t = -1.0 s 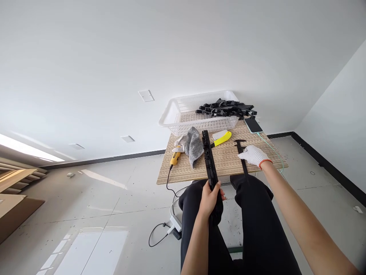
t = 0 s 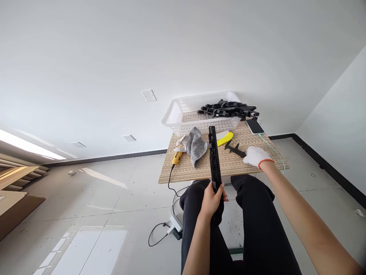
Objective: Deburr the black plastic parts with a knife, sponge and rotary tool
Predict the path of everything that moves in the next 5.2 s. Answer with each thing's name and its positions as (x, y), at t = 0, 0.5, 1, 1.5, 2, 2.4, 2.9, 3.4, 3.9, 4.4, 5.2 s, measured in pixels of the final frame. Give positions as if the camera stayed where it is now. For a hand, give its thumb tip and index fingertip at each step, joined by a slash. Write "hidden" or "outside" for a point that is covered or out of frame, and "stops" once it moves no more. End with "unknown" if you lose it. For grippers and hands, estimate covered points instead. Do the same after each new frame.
black caliper: (240, 153) (237, 150) (238, 128) (242, 119) (238, 121) (238, 121) (239, 121) (242, 121) (240, 129) (238, 133) (239, 134)
left hand: (224, 183)/(222, 187) (225, 183)/(222, 187) (228, 188)/(225, 190) (228, 193)/(225, 196) stops
right hand: (246, 160)/(247, 156) (239, 154)/(240, 156) (241, 136)/(239, 129) (240, 126)/(249, 115) (242, 127)/(245, 115) (244, 125)/(250, 118) (241, 126)/(253, 120) (242, 126)/(256, 121) (246, 131)/(253, 129) (241, 136)/(251, 133) (239, 138)/(253, 135)

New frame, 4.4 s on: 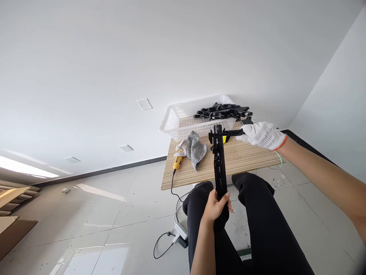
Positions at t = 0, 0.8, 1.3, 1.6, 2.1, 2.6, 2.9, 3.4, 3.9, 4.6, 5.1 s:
long black plastic bracket: (220, 173) (221, 172) (222, 173) (221, 172) (219, 172) (218, 173) (218, 173) (218, 173) (217, 173) (216, 146) (207, 152)
black caliper: (234, 133) (235, 134) (236, 133) (237, 136) (231, 152) (231, 154) (231, 156) (232, 155) (235, 146) (213, 141) (225, 141)
left hand: (230, 192)/(227, 195) (230, 192)/(228, 195) (231, 192)/(228, 195) (230, 192)/(227, 194) (229, 191)/(227, 193) (228, 190)/(226, 192) (228, 190)/(227, 192) (228, 190)/(226, 192) (227, 190)/(225, 191) (223, 186)/(221, 180) (216, 180)/(213, 177)
right hand: (237, 135)/(246, 131) (235, 137)/(249, 133) (236, 136)/(250, 133) (240, 139)/(248, 134) (238, 152)/(231, 140) (236, 154)/(235, 146) (236, 155)/(242, 154) (237, 155)/(243, 155) (236, 150)/(241, 154) (213, 147)/(219, 146) (227, 143)/(233, 138)

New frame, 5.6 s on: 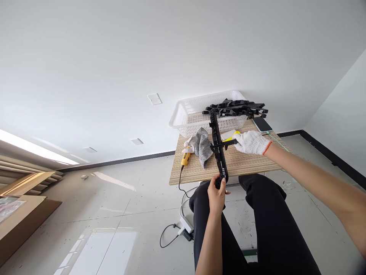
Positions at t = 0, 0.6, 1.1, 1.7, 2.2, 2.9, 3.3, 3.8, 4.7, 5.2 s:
black caliper: (231, 143) (230, 143) (230, 142) (230, 142) (230, 142) (232, 155) (233, 161) stops
left hand: (224, 177)/(222, 175) (224, 178)/(222, 175) (224, 178)/(221, 175) (225, 178)/(223, 175) (225, 178)/(223, 175) (222, 177)/(218, 177) (222, 178)/(216, 178) (222, 178)/(215, 179) stops
right hand: (235, 143)/(237, 138) (234, 144)/(238, 141) (235, 143)/(238, 140) (234, 143)/(237, 141) (235, 143)/(237, 141) (233, 157)/(244, 157) (237, 162)/(243, 162) (239, 164)/(245, 164) stops

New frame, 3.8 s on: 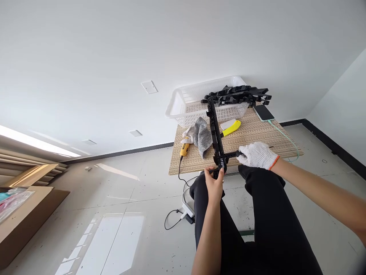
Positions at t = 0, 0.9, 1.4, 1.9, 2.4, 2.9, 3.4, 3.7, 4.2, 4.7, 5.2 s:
long black plastic bracket: (216, 138) (217, 137) (214, 137) (209, 114) (203, 113) (206, 114) (210, 114) stops
black caliper: (234, 154) (235, 155) (235, 153) (228, 124) (232, 131) (231, 138) (233, 133) (233, 134) (229, 137) stops
left hand: (222, 167)/(214, 169) (222, 168)/(214, 170) (220, 166)/(213, 170) (216, 137)/(213, 142) (219, 145)/(210, 140) (216, 148)/(210, 140) (218, 150)/(213, 141) (218, 150)/(213, 141) (216, 146)/(209, 144) stops
right hand: (239, 154)/(245, 153) (236, 156)/(244, 153) (237, 153)/(247, 153) (227, 132)/(231, 137) (231, 137)/(239, 143) (230, 143)/(238, 145) (234, 139)/(238, 143) (234, 140)/(238, 142) (233, 140)/(232, 134) (229, 141)/(231, 138) (229, 139)/(233, 139)

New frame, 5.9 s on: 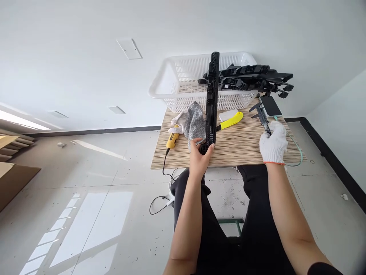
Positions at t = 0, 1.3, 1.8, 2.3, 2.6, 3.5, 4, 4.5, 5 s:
long black plastic bracket: (212, 105) (203, 102) (202, 101) (200, 99) (200, 99) (197, 98) (200, 95) (199, 95) (200, 98)
yellow utility knife: (230, 122) (229, 126) (230, 151) (228, 151) (232, 141) (228, 149) (226, 147) (224, 147) (228, 146)
left hand: (213, 144)/(203, 141) (207, 142)/(201, 142) (188, 136)/(204, 140) (189, 136)/(207, 136) (188, 136)/(207, 136) (191, 137)/(205, 135) (195, 136)/(206, 135) stops
right hand: (266, 135)/(272, 123) (230, 131)/(233, 126) (233, 154)/(232, 152) (232, 150)/(232, 147) (234, 146)/(234, 145) (233, 145)/(233, 147) (233, 141)/(235, 146) stops

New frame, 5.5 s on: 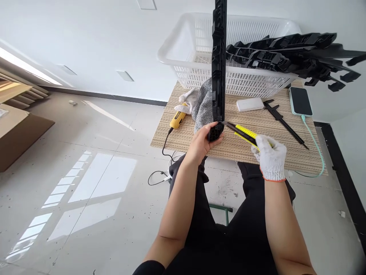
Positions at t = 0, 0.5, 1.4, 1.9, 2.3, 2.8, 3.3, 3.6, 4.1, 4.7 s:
long black plastic bracket: (219, 67) (217, 73) (221, 75) (220, 75) (219, 76) (217, 76) (216, 75) (216, 73) (218, 73) (219, 76)
yellow utility knife: (247, 134) (245, 141) (244, 142) (247, 142) (245, 142) (244, 144) (249, 138) (241, 144) (239, 142) (248, 135)
left hand: (212, 127)/(218, 124) (222, 139)/(217, 124) (219, 139)/(218, 124) (219, 139)/(217, 124) (219, 139)/(217, 124) (222, 140)/(219, 124) (224, 142)/(220, 124) (224, 141)/(219, 126) (226, 141)/(219, 129) (227, 144)/(221, 130)
right hand: (256, 135)/(255, 140) (254, 142)/(254, 144) (252, 142)/(250, 145) (256, 143)/(254, 144) (252, 143)/(250, 143) (252, 143)/(250, 143) (256, 139)/(254, 142) (252, 140)/(251, 144) (251, 137)/(250, 142) (252, 136)/(254, 143)

